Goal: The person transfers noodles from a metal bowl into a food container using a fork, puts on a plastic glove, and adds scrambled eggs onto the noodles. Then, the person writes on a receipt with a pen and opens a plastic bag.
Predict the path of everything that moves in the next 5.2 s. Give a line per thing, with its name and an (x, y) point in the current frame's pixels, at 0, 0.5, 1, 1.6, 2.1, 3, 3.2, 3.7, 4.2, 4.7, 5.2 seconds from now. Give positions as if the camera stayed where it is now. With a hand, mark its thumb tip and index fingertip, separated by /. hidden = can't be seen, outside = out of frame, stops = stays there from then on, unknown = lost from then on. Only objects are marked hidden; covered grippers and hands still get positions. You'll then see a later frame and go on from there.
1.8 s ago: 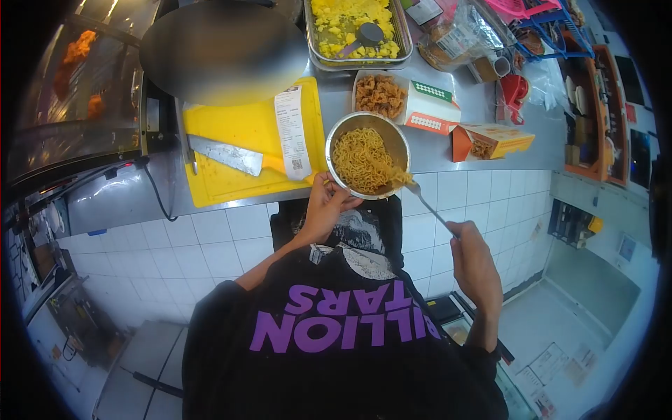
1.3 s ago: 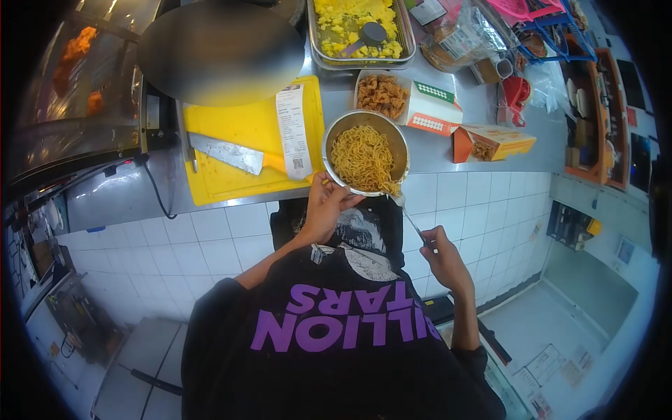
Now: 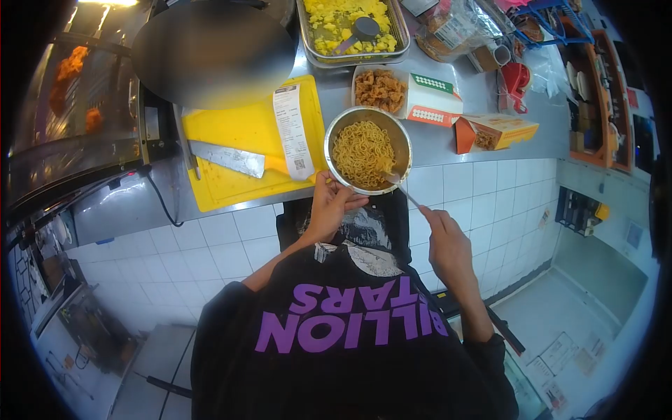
metal fork: (410, 196) (416, 219) (412, 202) (430, 168) (387, 169) (459, 185) (400, 180) (412, 159) (383, 182) (387, 165) (413, 174)
pile of cooked noodles: (363, 153) (364, 152) (362, 154) (360, 154) (356, 158) (391, 166) (358, 163) (359, 156) (357, 158) (361, 152) (364, 153)
left hand: (351, 185)/(341, 175) (349, 182)/(342, 170) (346, 189)/(337, 175) (343, 186)/(332, 174) (342, 187)/(334, 169) (340, 188)/(330, 172) (339, 188)/(330, 173) (338, 188)/(329, 172) (337, 187)/(327, 172) (340, 186)/(330, 171) (337, 184)/(324, 169)
right hand: (436, 235)/(425, 207) (431, 247)/(424, 232) (440, 216)/(427, 205) (449, 172)/(440, 164) (401, 172)/(393, 167) (482, 194)/(471, 181) (429, 185)/(417, 178) (435, 172)/(429, 163) (398, 189)/(392, 181) (404, 172)/(396, 164) (434, 183)/(426, 175)

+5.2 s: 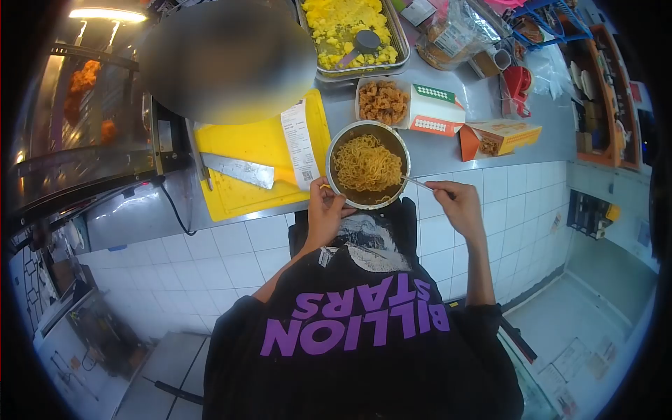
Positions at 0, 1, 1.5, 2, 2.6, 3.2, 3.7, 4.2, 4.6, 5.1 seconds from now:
metal mixing bowl: (368, 165) (367, 165) (443, 181) (500, 182) (519, 169) (525, 160) (509, 162) (510, 156) (522, 153) (526, 148)
metal fork: (417, 183) (407, 184) (474, 209) (518, 207) (533, 196) (535, 189) (519, 190) (519, 173) (541, 160) (538, 146)
pile of cooked noodles: (369, 164) (366, 164) (442, 176) (499, 177) (517, 163) (526, 156) (508, 157) (508, 156) (524, 153) (523, 143)
yellow and orange takeout box: (498, 140) (498, 140) (505, 139) (501, 128) (505, 129) (505, 127) (502, 130) (501, 132) (508, 132) (500, 116)
left hand: (343, 194)/(331, 180) (345, 194)/(332, 183) (417, 204)/(404, 190) (483, 196)/(474, 181) (492, 148)/(482, 145) (485, 145)/(490, 127) (482, 139)/(480, 125) (479, 139)/(477, 128) (477, 143)/(476, 125) (480, 147)/(474, 129)
right hand: (437, 191)/(429, 183) (428, 197)/(427, 184) (501, 155)/(501, 149) (498, 143)/(494, 134) (541, 157)/(526, 152) (549, 153)/(536, 147) (533, 154)/(526, 150) (526, 177)/(534, 158) (543, 160)/(542, 144) (544, 149)/(544, 130)

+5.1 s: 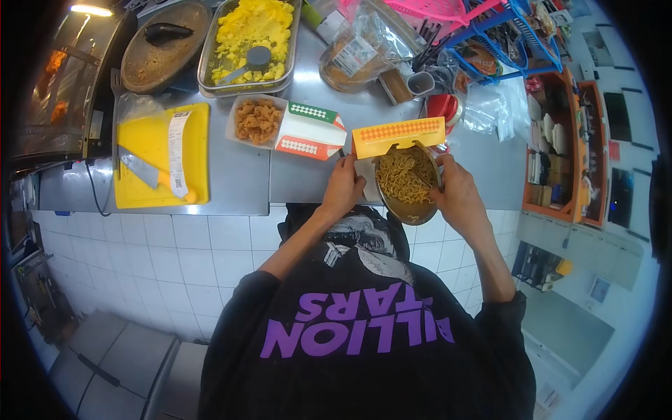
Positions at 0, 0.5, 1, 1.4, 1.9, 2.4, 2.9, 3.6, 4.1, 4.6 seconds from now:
metal mixing bowl: (408, 184) (413, 178) (422, 176) (424, 180) (424, 178) (432, 169) (434, 164) (412, 157) (403, 158) (409, 151)
metal fork: (428, 183) (433, 166) (446, 171) (441, 178) hidden hidden hidden (410, 181) (400, 177) (404, 171)
pile of cooked noodles: (404, 177) (408, 175) (413, 174) (414, 176) (406, 173) (409, 175) (406, 169) (386, 167) (375, 170) (377, 173)
yellow and orange takeout box: (396, 146) (396, 143) (413, 137) (415, 136) (408, 137) (409, 137) (410, 131) (382, 128) (371, 130) (373, 131)
left hand: (361, 179)/(357, 158) (363, 180)/(356, 156) (376, 183)/(370, 159) (382, 180)/(377, 154) (379, 183)/(372, 153) (386, 186)/(380, 153) (387, 184)/(378, 152) (369, 180)/(361, 152) (358, 180)/(352, 155) (359, 181)/(355, 157)
right hand: (438, 188)/(440, 163) (443, 174)/(444, 149) (456, 177)/(459, 154) (453, 184)/(455, 159) (438, 191)/(438, 165) (444, 192)/(440, 170) (445, 196)/(442, 182) (428, 193)/(423, 175) (422, 189)/(415, 174) (424, 180)/(420, 164)

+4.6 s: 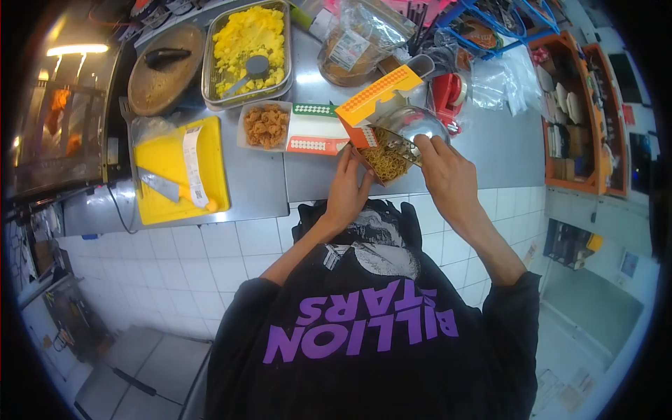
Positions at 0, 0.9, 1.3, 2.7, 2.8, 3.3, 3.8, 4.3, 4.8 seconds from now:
metal mixing bowl: (411, 134) (433, 126) (441, 126) (449, 128) (453, 131) (453, 128) (452, 122) (427, 83) (277, 147)
metal fork: (408, 155) (435, 156) (443, 155) (443, 157) (443, 152) (429, 152) (420, 165) (445, 161) (422, 155)
yellow and orange takeout box: (378, 121) (393, 136) stops
left hand: (370, 172)/(362, 148) (396, 109)/(405, 101) (403, 114)/(414, 108) (425, 119)/(439, 113) (427, 118)/(441, 116) (421, 102)/(436, 97) (418, 98)/(431, 91) (383, 71)/(385, 56) (250, 180)/(234, 174)
right hand: (430, 162)/(423, 146) (452, 168)/(452, 152) (447, 182)/(448, 165) (433, 193)/(440, 170) (441, 186)/(448, 165) (431, 185)/(433, 163) (432, 191)/(430, 173) (466, 187)/(459, 172) (442, 174)/(433, 161)

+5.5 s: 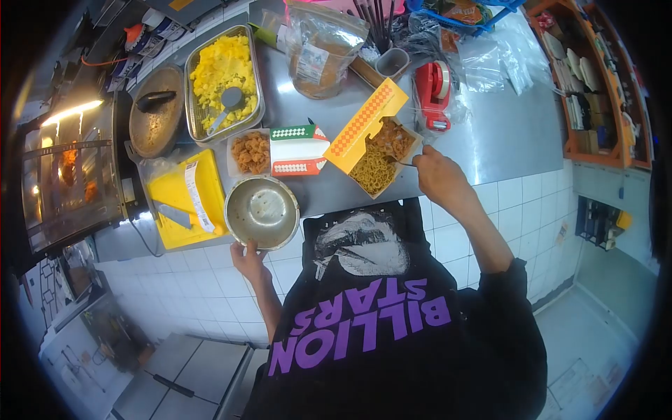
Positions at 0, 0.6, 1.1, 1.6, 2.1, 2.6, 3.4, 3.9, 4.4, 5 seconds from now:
metal mixing bowl: (261, 213) (262, 209) (258, 210) (260, 209) (262, 210) (263, 212) (282, 204) (325, 210) (325, 205) (322, 217)
metal fork: (405, 165) (404, 153) (406, 148) (405, 146) (416, 153) (369, 201) (360, 191) (397, 204) (397, 182) (360, 210)
left hand: (253, 239)/(247, 239) (253, 237)/(247, 235) (251, 239)/(246, 237) (253, 239)/(246, 236) (256, 239)/(249, 238) (261, 241)/(254, 242) (271, 236)/(262, 235) (313, 241)/(304, 241) (314, 238)/(306, 240) (307, 249)/(299, 248)
right hand: (427, 172)/(422, 168) (423, 166)/(416, 160) (425, 173)/(418, 161) (418, 169)/(412, 158) (434, 178)/(428, 170) (411, 225)/(393, 209) (407, 190)/(389, 184) (423, 211)/(418, 204) (428, 190)/(423, 183) (395, 216)/(380, 207)

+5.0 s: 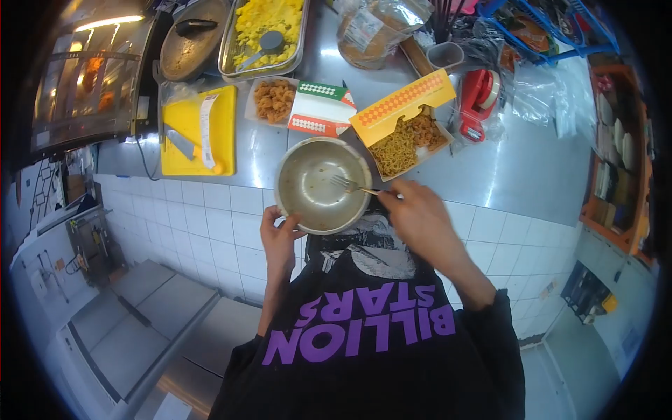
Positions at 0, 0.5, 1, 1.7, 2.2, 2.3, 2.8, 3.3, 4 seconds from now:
metal mixing bowl: (323, 185) (239, 187) (154, 173) (148, 157) stops
metal fork: (365, 190) (262, 193) (163, 166) (157, 144) stops
clear plastic glove: (178, 92) (178, 92) (178, 92) (175, 91) (175, 145) (190, 147) (184, 183) (183, 168) (190, 127)
left hand: (299, 213)/(290, 209) (235, 219)/(230, 220) (166, 194)/(163, 199) (150, 182)/(160, 181) (165, 170)/(175, 156) (187, 163)/(191, 150) (192, 184)/(186, 169) (199, 192)/(191, 185) (205, 192)/(199, 186)
right hand: (400, 208)/(387, 193) (407, 160)/(411, 147) (237, 98)/(246, 82) (186, 93)/(186, 87) (197, 119)/(197, 120) (215, 132)/(215, 132) (200, 181)/(197, 174) (205, 172)/(215, 149) (206, 147)/(224, 134)

